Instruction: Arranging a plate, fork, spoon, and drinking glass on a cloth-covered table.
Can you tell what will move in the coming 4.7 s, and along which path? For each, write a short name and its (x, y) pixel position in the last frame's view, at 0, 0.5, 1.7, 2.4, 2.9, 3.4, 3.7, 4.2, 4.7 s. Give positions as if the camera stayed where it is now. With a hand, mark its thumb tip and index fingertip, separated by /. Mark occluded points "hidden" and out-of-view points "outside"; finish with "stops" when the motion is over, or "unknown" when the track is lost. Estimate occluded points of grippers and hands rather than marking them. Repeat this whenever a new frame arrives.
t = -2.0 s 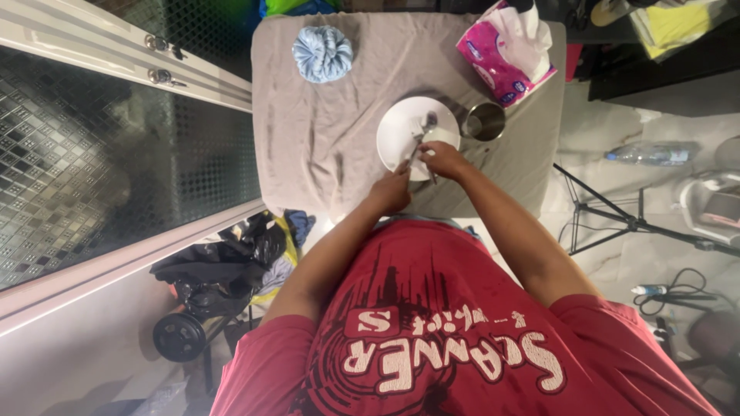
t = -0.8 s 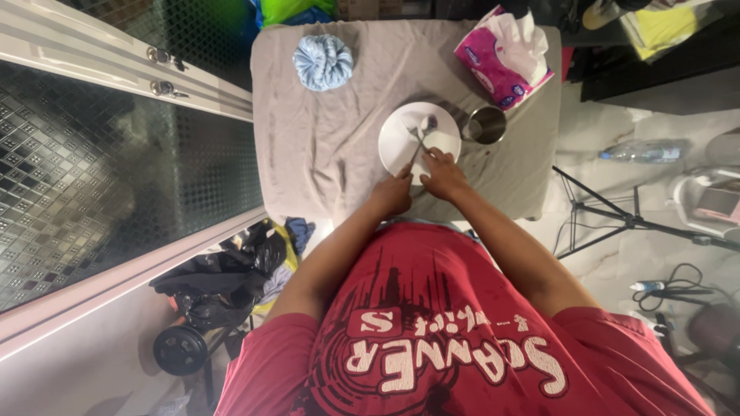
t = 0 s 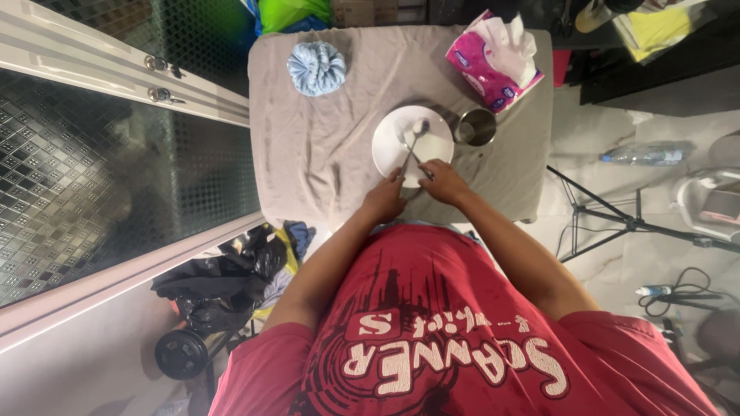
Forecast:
metal fork: (416, 157) (412, 156) (388, 135) stops
metal spoon: (410, 149) (413, 149) (396, 131) stops
left hand: (402, 201)/(403, 176) (405, 203)/(407, 179) (394, 205)/(394, 192) (382, 183)/(385, 169) (385, 166)/(390, 155) (394, 160)/(397, 150) (403, 176)/(404, 162) (418, 190)/(418, 176) (406, 166)/(410, 159)
right hand: (420, 181)/(420, 166) (417, 181)/(418, 171) (436, 196)/(431, 185) (400, 176)/(402, 160) (398, 164)/(400, 152) (411, 159)/(406, 150) (416, 165)/(410, 158) (428, 176)/(421, 168) (423, 177)/(417, 168)

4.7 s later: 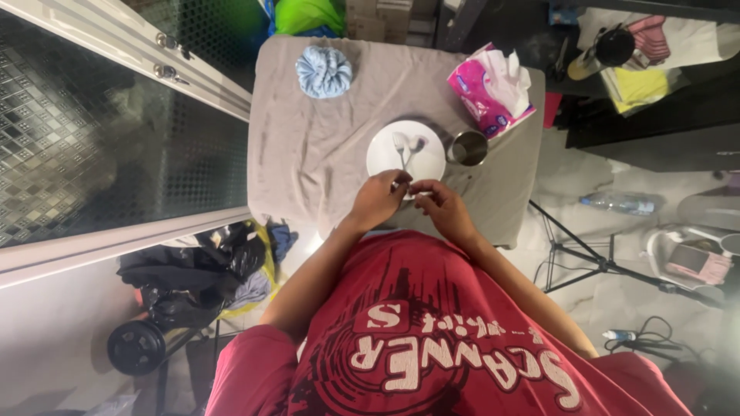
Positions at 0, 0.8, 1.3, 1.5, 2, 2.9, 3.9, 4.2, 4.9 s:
right hand: (419, 198)/(414, 189) (426, 195)/(420, 187) (423, 193)/(417, 185) (425, 193)/(418, 187) (432, 186)/(423, 194) (429, 186)/(422, 194) (433, 187)/(424, 185) (437, 188)/(427, 190) (429, 189)/(424, 183)

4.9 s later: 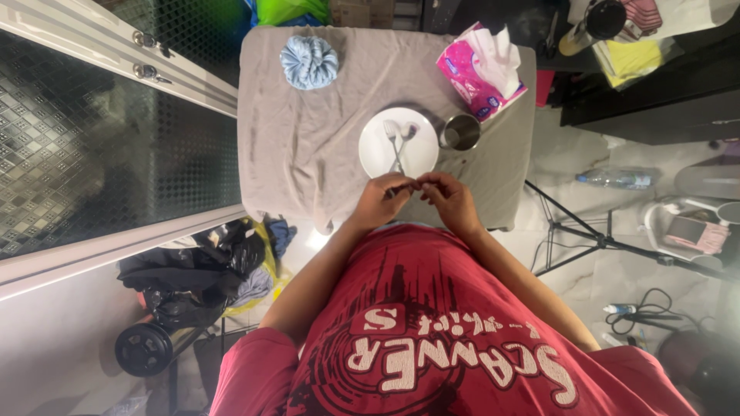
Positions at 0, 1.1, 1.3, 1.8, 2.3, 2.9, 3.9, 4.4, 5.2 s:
metal fork: (397, 155) (397, 155) (397, 155) (397, 155) (397, 155) (397, 155) (385, 157) (334, 141) (302, 124)
metal spoon: (400, 149) (400, 149) (400, 149) (400, 149) (400, 149) (400, 149) (400, 149) (427, 142) (316, 122)
left hand: (409, 191)/(416, 186) (409, 189)/(415, 182) (408, 189)/(415, 183) (408, 189)/(415, 184) (406, 189)/(414, 183) (397, 172)/(397, 166) (388, 161)/(385, 160) (337, 153)/(339, 145) (299, 150)/(296, 140)
right hand: (426, 186)/(421, 181) (440, 186)/(429, 187) (441, 185)/(432, 188) (438, 188)/(434, 188) (433, 185)/(434, 186) (412, 182)/(414, 169) (402, 184)/(398, 169) (414, 166)/(419, 152) (322, 155)/(322, 132)

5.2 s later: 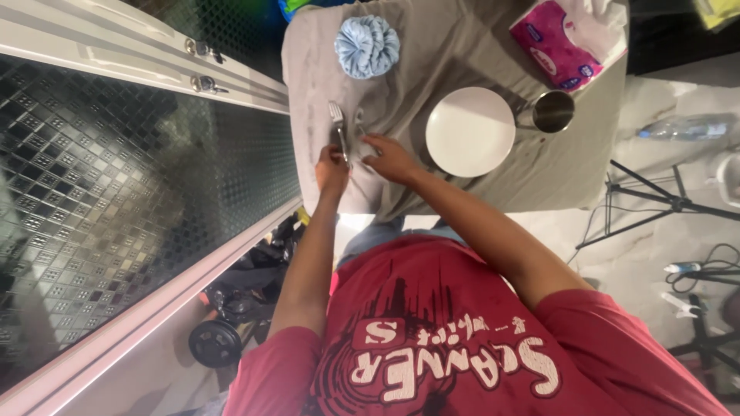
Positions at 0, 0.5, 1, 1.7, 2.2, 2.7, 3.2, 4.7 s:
white round plate: (471, 132) (471, 132) (471, 132) (477, 141) (434, 143) (419, 142) (426, 151) (421, 134)
steel drinking glass: (548, 112) (548, 112) (548, 112) (548, 112) (548, 112) (562, 132) (538, 174) (435, 60)
left hand: (339, 155)/(335, 146) (356, 163)/(334, 141) (412, 175)/(414, 159) (444, 170)/(448, 156) (389, 144)/(387, 135) (380, 158)/(378, 155) (391, 175)/(386, 172) (393, 185)/(389, 170)
right hand: (364, 161)/(362, 136) (355, 169)/(353, 150) (484, 201)/(479, 191) (521, 183)/(526, 168) (527, 151)/(574, 118) (520, 142)/(575, 104) (536, 152)/(541, 142) (424, 75)/(430, 34)

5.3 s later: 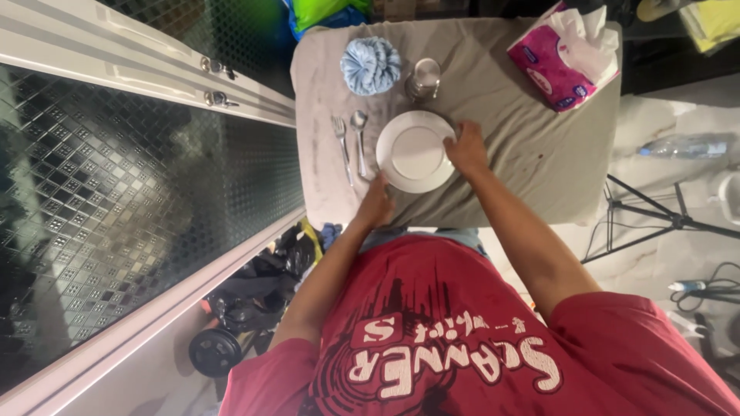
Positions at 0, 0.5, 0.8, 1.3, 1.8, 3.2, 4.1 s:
white round plate: (416, 151) (407, 156) (400, 154) (400, 154) (400, 154) (400, 154) (392, 158)
left hand: (392, 200)/(382, 173) (378, 200)/(378, 199) (335, 192)/(319, 183) (312, 192)/(307, 194) (297, 197)/(286, 195) (365, 199)/(314, 170) (408, 207)/(406, 175)
right hand: (447, 137)/(461, 119) (436, 167)/(444, 145) (452, 194)/(472, 157) (464, 202)/(491, 158) (493, 203)/(507, 184) (489, 205)/(511, 193) (457, 209)/(460, 187)

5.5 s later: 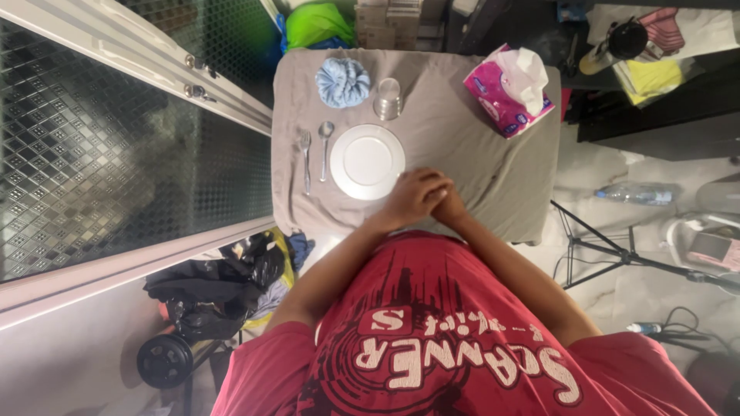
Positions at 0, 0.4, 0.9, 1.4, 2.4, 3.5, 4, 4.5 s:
left hand: (443, 194)/(449, 183) (397, 188)/(401, 179) (397, 183)/(400, 178) (403, 190)/(407, 182) (402, 185)/(405, 182) (398, 186)/(402, 182) stops
right hand: (423, 196)/(421, 181) (445, 189)/(440, 182) (451, 192)/(456, 190) (492, 170)/(482, 199) (452, 182)/(445, 185) (445, 182)/(440, 179) stops

